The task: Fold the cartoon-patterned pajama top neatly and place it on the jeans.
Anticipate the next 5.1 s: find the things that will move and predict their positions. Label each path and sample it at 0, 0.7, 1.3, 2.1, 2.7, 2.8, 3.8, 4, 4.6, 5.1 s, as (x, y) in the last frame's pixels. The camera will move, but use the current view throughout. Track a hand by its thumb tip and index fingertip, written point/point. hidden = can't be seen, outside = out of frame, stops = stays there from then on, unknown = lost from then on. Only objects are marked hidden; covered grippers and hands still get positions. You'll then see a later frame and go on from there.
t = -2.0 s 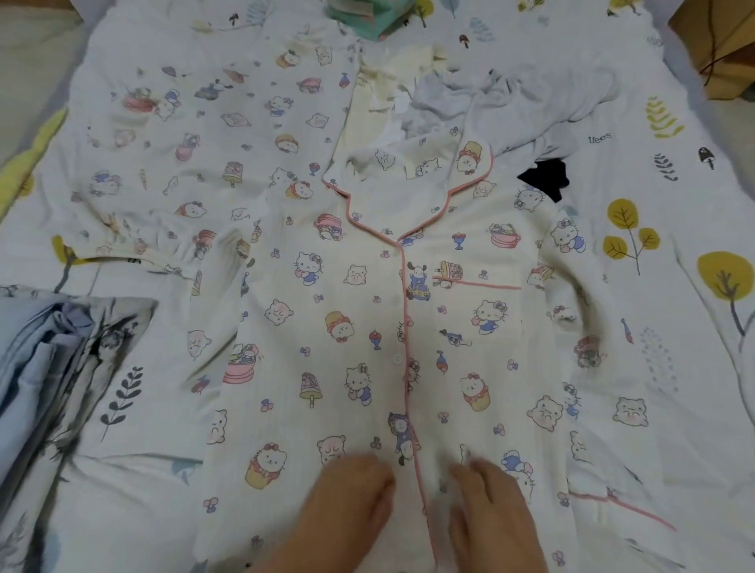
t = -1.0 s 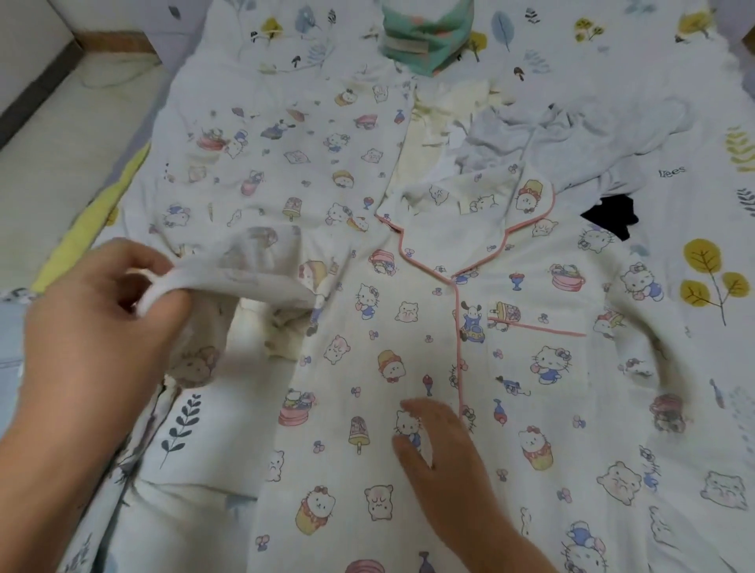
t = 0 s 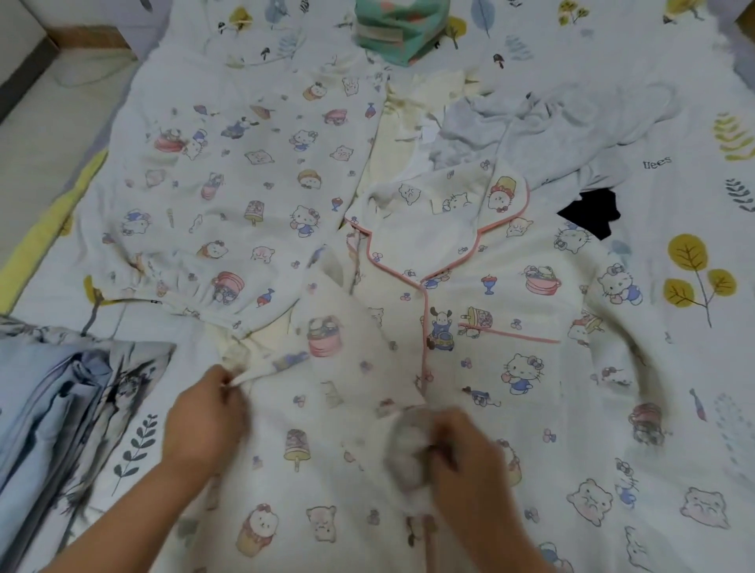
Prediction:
cartoon-patterned pajama top: (425, 396) (409, 388) (408, 389) (407, 401) (413, 402) (414, 405) (412, 420) (410, 412) stops
left hand: (229, 386)/(234, 385) (311, 285)/(334, 246) (337, 226)/(299, 205) (406, 398)/(393, 361) (507, 412)/(512, 397) (513, 415)/(520, 404) (349, 421)/(351, 428) (340, 405)/(335, 414) (294, 398)/(295, 383) (361, 403)/(356, 366)
right hand: (429, 453)/(416, 440) (498, 466)/(499, 421) (489, 463)/(515, 436) (447, 458)/(471, 420) (713, 522)/(720, 543) (754, 501)/outside (526, 411)/(536, 392) (537, 374)/(557, 360) (587, 318)/(611, 314) (480, 344)/(508, 308)

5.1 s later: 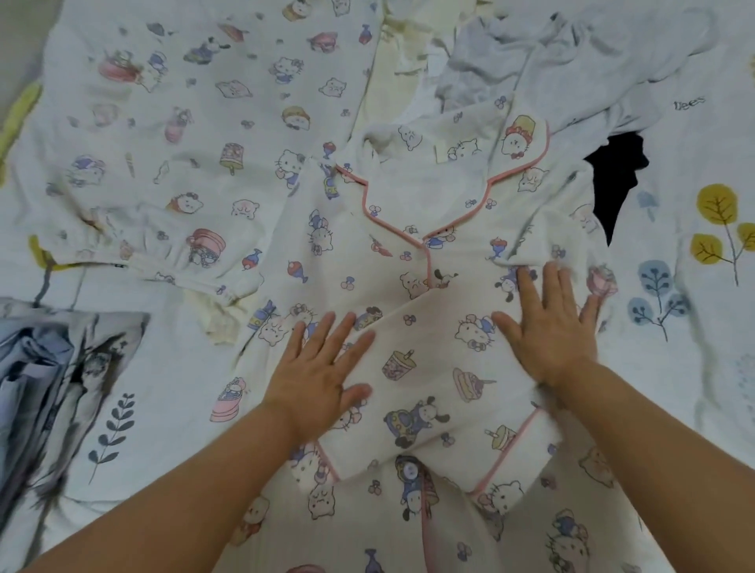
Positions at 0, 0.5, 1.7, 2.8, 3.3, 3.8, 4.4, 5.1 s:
cartoon-patterned pajama top: (413, 378) (404, 392) (430, 451) (420, 257) (412, 228) (420, 239) (442, 237) (460, 392)
left hand: (367, 375)/(358, 335) (345, 433)/(356, 356) (238, 541)/(263, 564) (281, 194)/(259, 213) (268, 141)/(240, 126) (371, 233)/(359, 192) (328, 332)/(377, 280) (403, 506)/(411, 439)
right hand: (497, 309)/(526, 268) (459, 395)/(457, 340) outside (580, 238)/(592, 255) (583, 184)/(638, 152) (537, 238)/(560, 211) (670, 325)/(655, 342) (668, 449)/(698, 459)

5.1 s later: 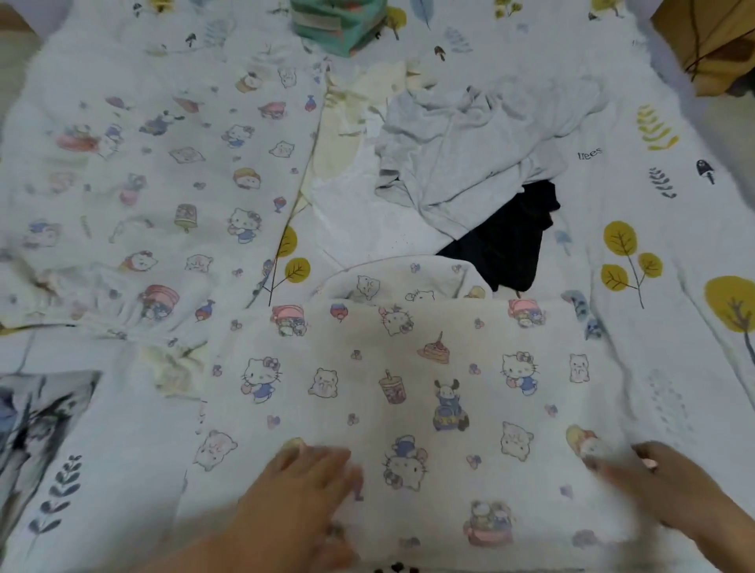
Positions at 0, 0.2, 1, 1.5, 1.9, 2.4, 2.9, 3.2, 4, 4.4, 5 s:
cartoon-patterned pajama top: (403, 425) (400, 427) (394, 410) (392, 395) (394, 396) (397, 406) (392, 410) (384, 415) (273, 417) (258, 426) (276, 425)
left hand: (348, 545)/(355, 476) (273, 344)/(255, 317) (344, 328)/(334, 285) (344, 295)/(328, 258) (362, 331)/(350, 286) (347, 421)/(326, 371) (363, 477)/(364, 432) (365, 442)/(364, 400) (272, 394)/(247, 378) (210, 401)/(164, 354) (257, 410)/(234, 359)
right hand: (587, 463)/(618, 470) (561, 358)/(596, 345) (452, 314)/(444, 271) (449, 284)/(467, 243) (428, 321)/(450, 278) (452, 414)/(474, 369) (539, 441)/(553, 445) (527, 429)/(539, 412) (246, 526)/(249, 480) (307, 438)/(352, 379) (312, 427)/(346, 372)

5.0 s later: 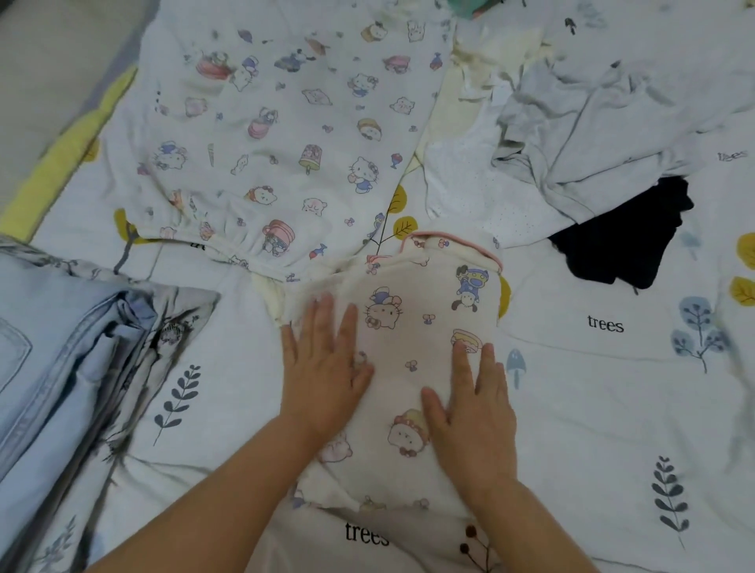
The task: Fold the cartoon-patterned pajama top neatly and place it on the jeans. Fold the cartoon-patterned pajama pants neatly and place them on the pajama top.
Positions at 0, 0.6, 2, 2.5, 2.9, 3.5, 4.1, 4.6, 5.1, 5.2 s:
cartoon-patterned pajama top: (395, 372) (397, 389) outside outside outside outside stops
left hand: (367, 357)/(350, 304) (363, 411)/(342, 337) outside outside outside outside outside (277, 304)/(293, 281) (256, 250)/(264, 240) (243, 244)/(247, 227)
right hand: (426, 382)/(460, 336) (448, 391)/(477, 334) outside outside outside outside outside/(35, 407) (475, 331)/(450, 293) (388, 244)/(377, 235) (364, 241)/(351, 227)

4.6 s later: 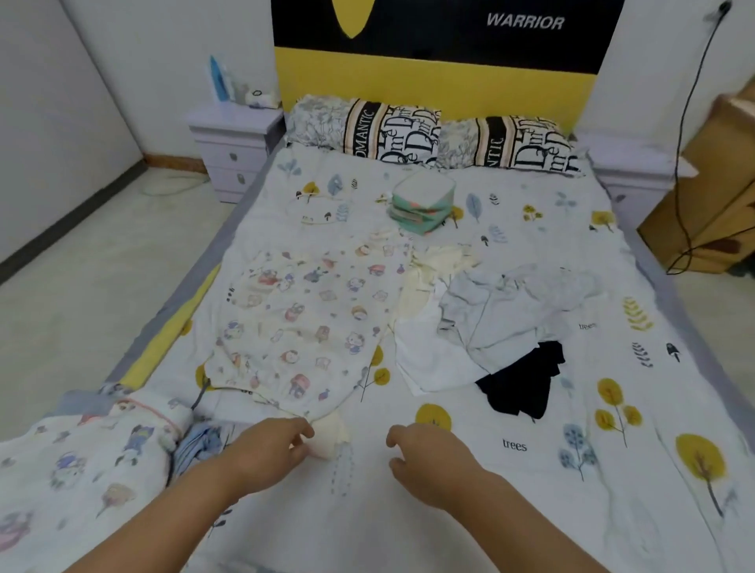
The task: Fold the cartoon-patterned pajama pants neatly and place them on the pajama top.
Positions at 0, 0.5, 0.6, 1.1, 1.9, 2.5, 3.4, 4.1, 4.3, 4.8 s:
cartoon-patterned pajama pants: (309, 319) (310, 320) (313, 322) (314, 321) (325, 314) (395, 256) (643, 199) (603, 504) (601, 490) (651, 524)
left hand: (312, 436)/(317, 423) (290, 399)/(293, 391) (281, 393)/(282, 381) (264, 395)/(268, 387) (227, 341)/(242, 324) (180, 114)/(233, 33) unknown
right hand: (390, 447)/(386, 430) (365, 396)/(360, 389) (352, 393)/(345, 382) (306, 417)/(300, 393) (402, 244)/(404, 254) (730, 51)/(731, 84) unknown

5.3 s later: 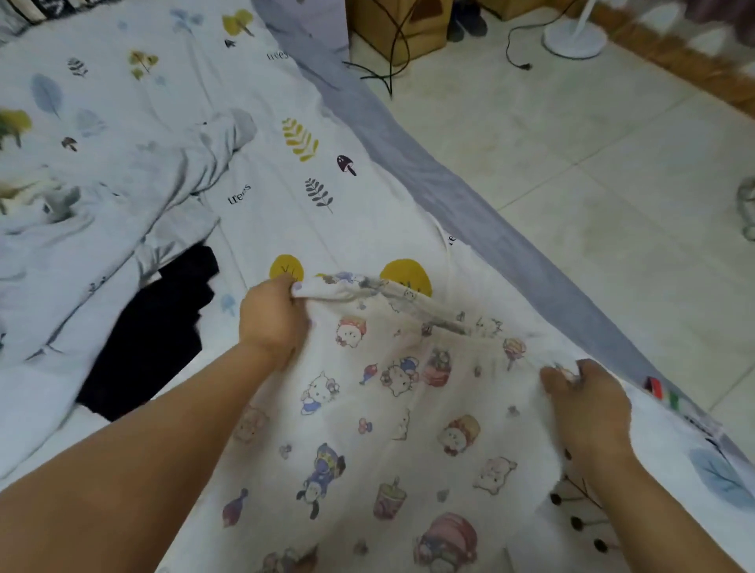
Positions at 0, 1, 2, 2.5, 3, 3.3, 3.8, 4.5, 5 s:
cartoon-patterned pajama pants: (377, 443) (391, 411) (277, 478) (112, 547) (108, 533) (103, 555) outside outside (253, 565)
left hand: (290, 294)/(295, 301) (329, 269)/(317, 228) outside outside outside outside outside outside outside
right hand: (547, 365)/(552, 382) (434, 349)/(439, 302) (209, 569)/(176, 527) (20, 538)/(25, 532) (83, 547)/(90, 468) outside/(30, 519) outside outside outside

